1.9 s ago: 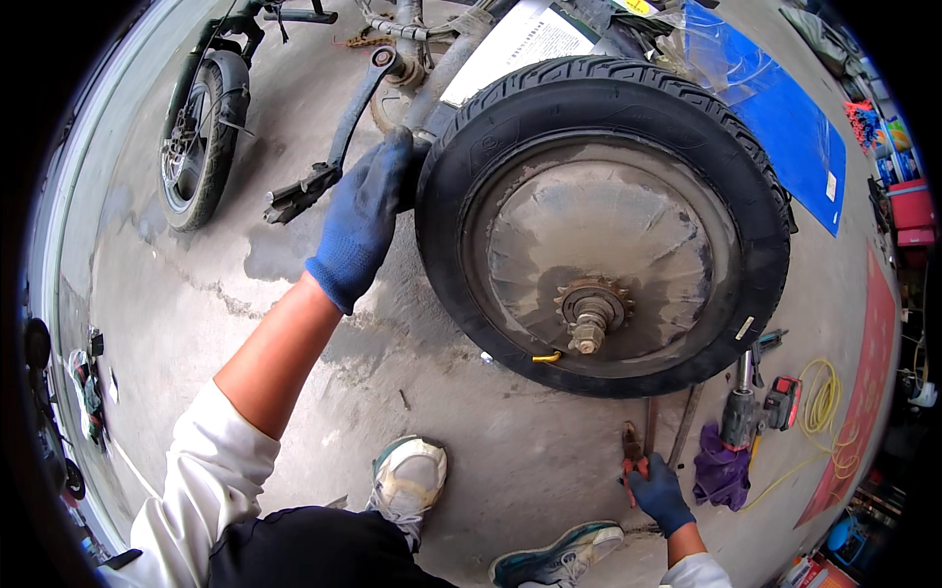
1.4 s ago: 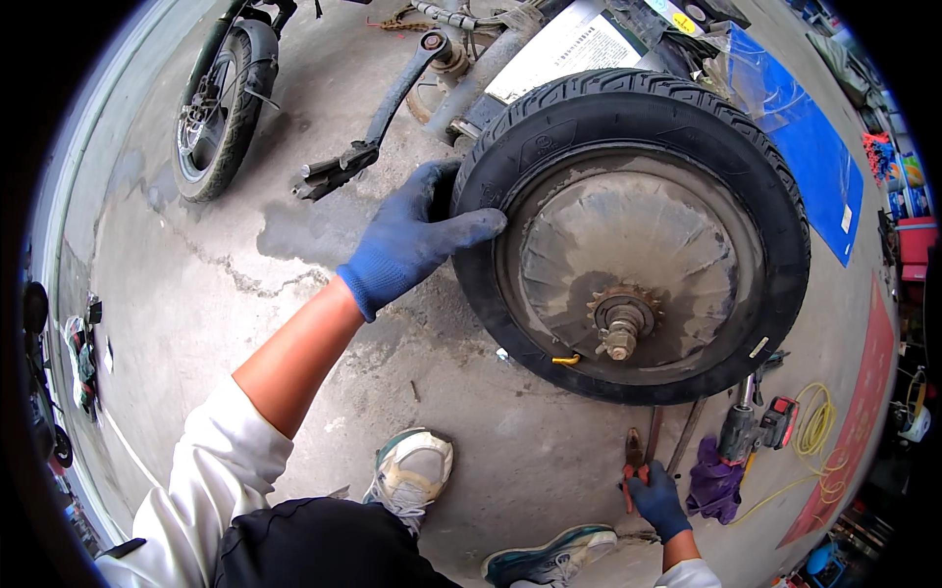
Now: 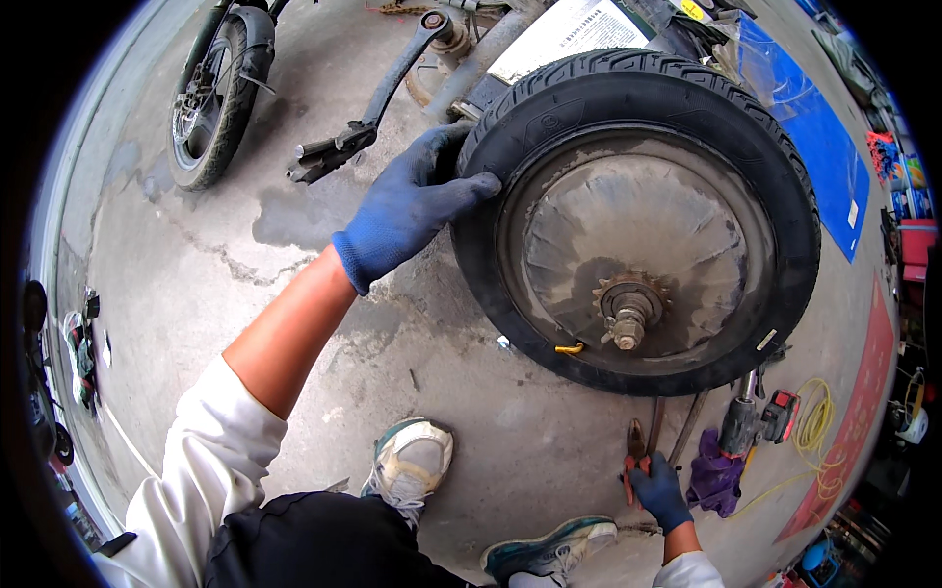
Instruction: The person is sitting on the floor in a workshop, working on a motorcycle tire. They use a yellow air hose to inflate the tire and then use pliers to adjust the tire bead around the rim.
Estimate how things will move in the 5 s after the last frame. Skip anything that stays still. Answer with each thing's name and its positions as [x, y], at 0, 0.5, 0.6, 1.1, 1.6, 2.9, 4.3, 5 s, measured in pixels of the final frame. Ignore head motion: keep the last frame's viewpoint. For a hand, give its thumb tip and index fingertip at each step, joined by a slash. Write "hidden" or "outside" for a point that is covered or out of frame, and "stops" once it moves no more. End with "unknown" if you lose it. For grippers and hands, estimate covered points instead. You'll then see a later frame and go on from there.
hub-motor wheel with black tire: [634, 225] [637, 227] [636, 228] [630, 228] [622, 219] [650, 373] [593, 345] [569, 362]
red-handled pliers: [636, 456] [635, 455] [634, 453] [631, 451] [632, 450] [654, 492] stops
left hand: [498, 181]/[488, 134] [491, 203]/[480, 161] [491, 203]/[480, 160] [471, 197]/[470, 164] [462, 196]/[465, 170] [396, 126]/[496, 214] [480, 235]/[503, 226] [426, 249]/[442, 212]
right hand: [635, 469]/[645, 467] [633, 467]/[645, 468] [632, 467]/[645, 468] [623, 466]/[640, 465] [621, 467]/[637, 465] [736, 396]/[730, 367] [708, 399]/[702, 359] [709, 389]/[697, 372]

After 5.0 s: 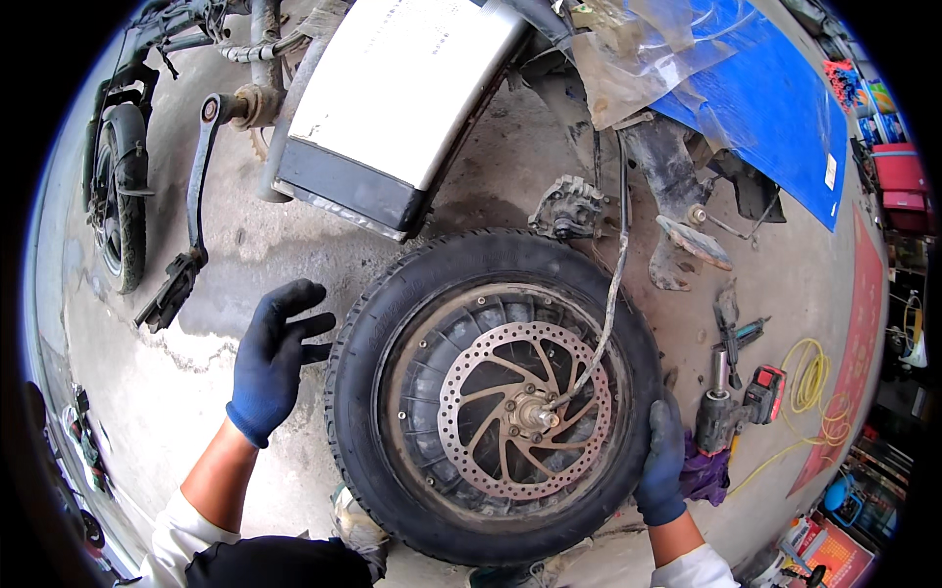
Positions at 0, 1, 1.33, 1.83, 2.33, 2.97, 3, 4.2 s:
left hand: [301, 333]/[311, 286] [345, 341]/[365, 316] [343, 340]/[365, 322] [356, 369]/[359, 324] [366, 404]/[352, 341] [373, 432]/[372, 421] [373, 430]/[372, 420] [391, 504]/[417, 494]

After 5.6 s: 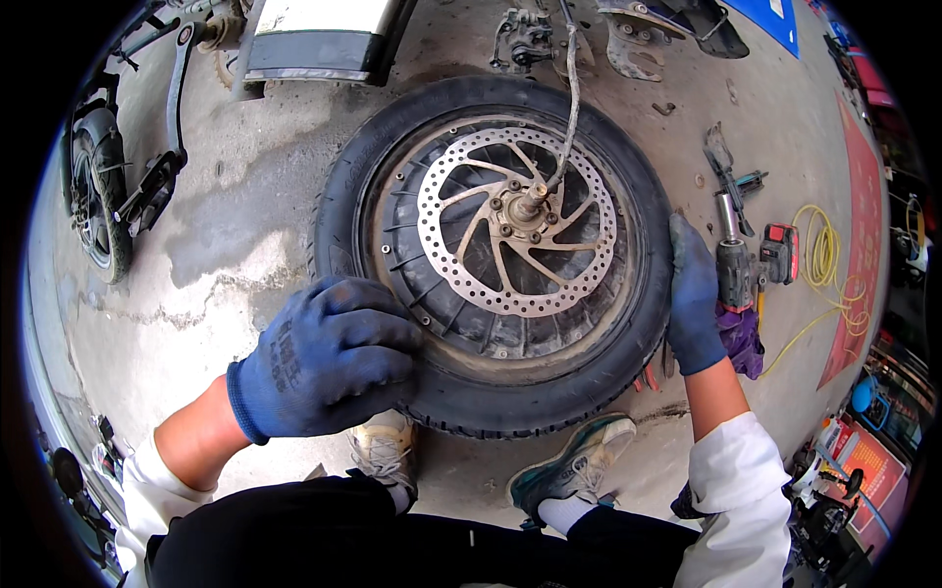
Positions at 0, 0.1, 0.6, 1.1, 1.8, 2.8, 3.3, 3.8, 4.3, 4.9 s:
hub-motor wheel with black tire: [493, 257] [492, 257] [500, 256] [495, 252] [459, 257] [462, 252] [462, 250] [472, 250] [457, 252] [456, 254]
red-handled pliers: [645, 378] [645, 378] [645, 378] [619, 385] [573, 398] [522, 403] [512, 413] [516, 414] stops
left hand: [398, 392]/[399, 371] [394, 396]/[380, 376] [330, 270]/[294, 197] [362, 333]/[404, 321] [412, 380]/[429, 319] [444, 423]/[446, 322] [437, 425]/[449, 322] [459, 421]/[447, 321] [438, 422]/[445, 318] [441, 424]/[442, 317]
right hand: [681, 226]/[666, 213] [680, 227]/[666, 211] [687, 237]/[678, 223] [633, 363]/[638, 331] [595, 439]/[570, 368] [566, 465]/[591, 448] [551, 477]/[579, 455] [559, 463]/[574, 439] [576, 476]/[593, 442] [550, 451]/[577, 434]

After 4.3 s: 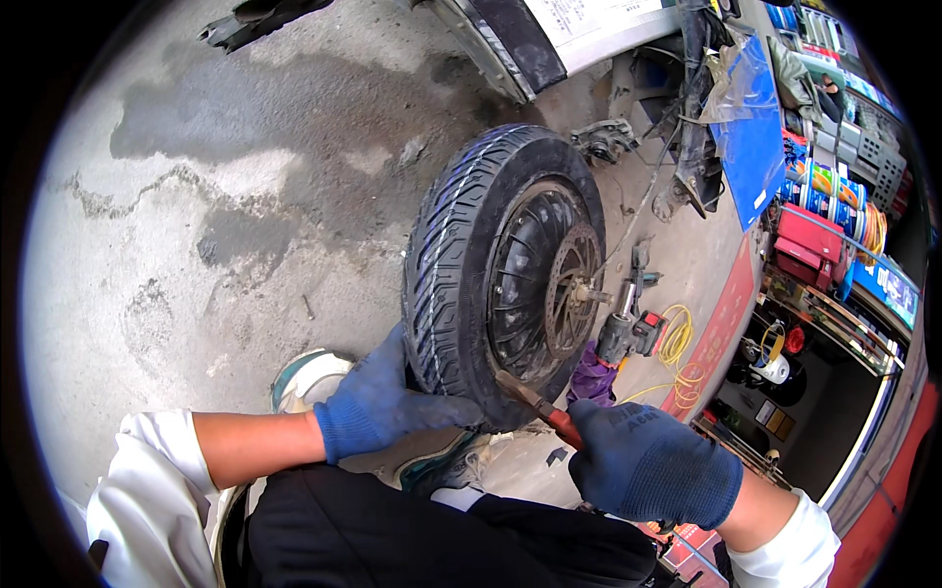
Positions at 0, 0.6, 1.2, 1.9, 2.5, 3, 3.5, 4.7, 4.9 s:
red-handled pliers: [551, 413] [545, 415] [559, 451] [547, 418] [542, 408] [555, 422] [549, 414] [559, 426] [563, 437]
right hand: [586, 455]/[593, 434] [572, 439]/[581, 429] [593, 500]/[590, 459] [583, 454]/[584, 428] [581, 437]/[578, 411] [595, 451]/[595, 433] [587, 442]/[596, 431] [596, 472]/[592, 436] [601, 490]/[600, 450]

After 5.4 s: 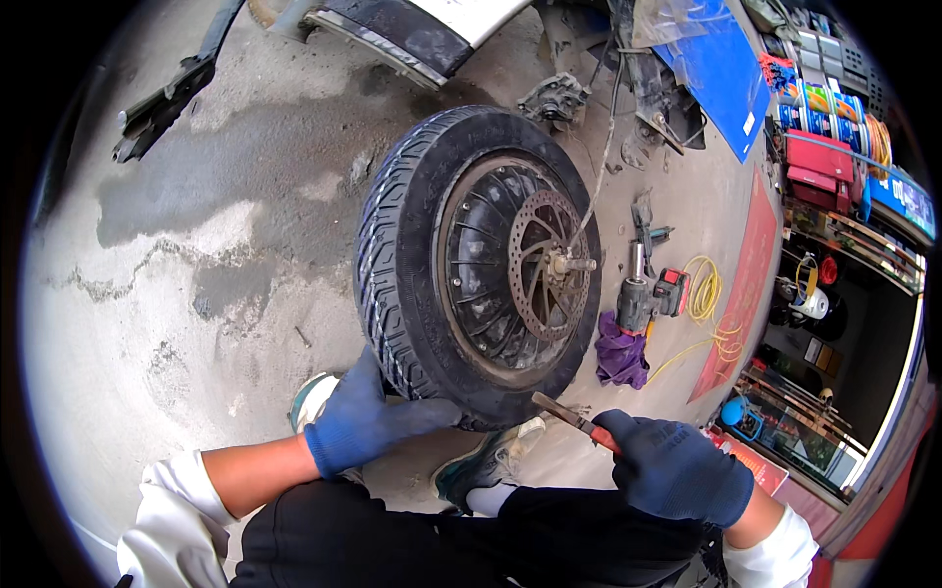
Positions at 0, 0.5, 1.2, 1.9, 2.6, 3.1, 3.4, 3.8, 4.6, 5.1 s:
red-handled pliers: [587, 426] [610, 406] [564, 420] [534, 451] [562, 439] [549, 445] [549, 445] [562, 442] [558, 441] [557, 449]
left hand: [455, 411]/[430, 336] [418, 411]/[389, 342] [401, 410]/[387, 352] [406, 439]/[394, 375] [419, 436]/[410, 371] [425, 435]/[414, 371] [425, 438]/[415, 374] [429, 434]/[425, 380] [429, 444]/[414, 370] [435, 442]/[427, 379]
right hand: [628, 462]/[618, 425] [628, 434]/[641, 413] [604, 455]/[604, 425] [540, 484]/[561, 483] [569, 482]/[591, 480] [562, 494]/[580, 484] [558, 492]/[580, 484] [572, 490]/[585, 465] [574, 491]/[594, 482] [561, 492]/[579, 475]

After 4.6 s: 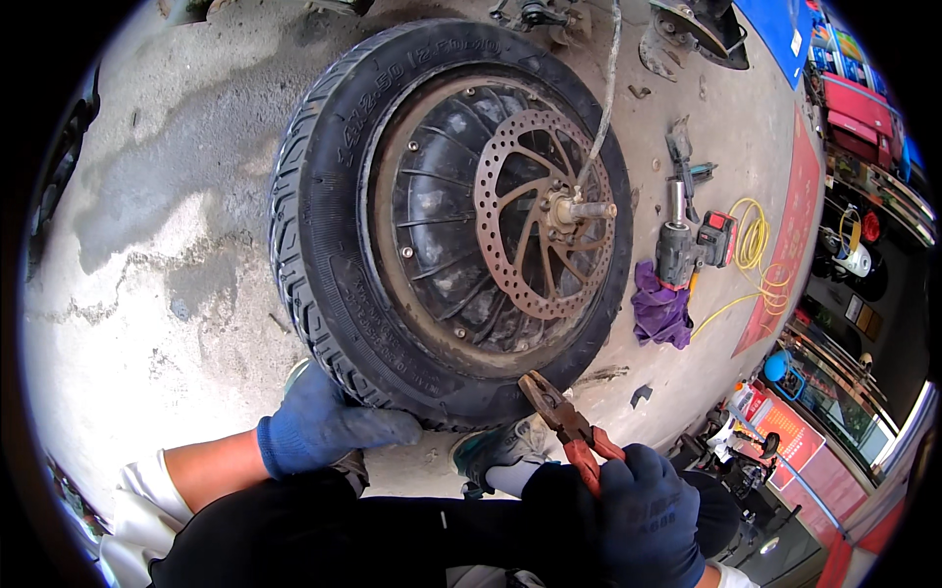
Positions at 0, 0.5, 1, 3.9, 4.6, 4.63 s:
red-handled pliers: [575, 431] [575, 438] [577, 451] [652, 403] [652, 408] [647, 408]
left hand: [411, 443]/[394, 353] [416, 443]/[408, 365] [405, 448]/[394, 367] [262, 368]/[307, 317] [290, 366]/[334, 321] [298, 369]/[339, 320]
right hand: [590, 493]/[615, 484] [576, 492]/[600, 471] [583, 494]/[604, 479] [669, 429]/[670, 409] [650, 422]/[652, 397] [648, 422]/[650, 397]

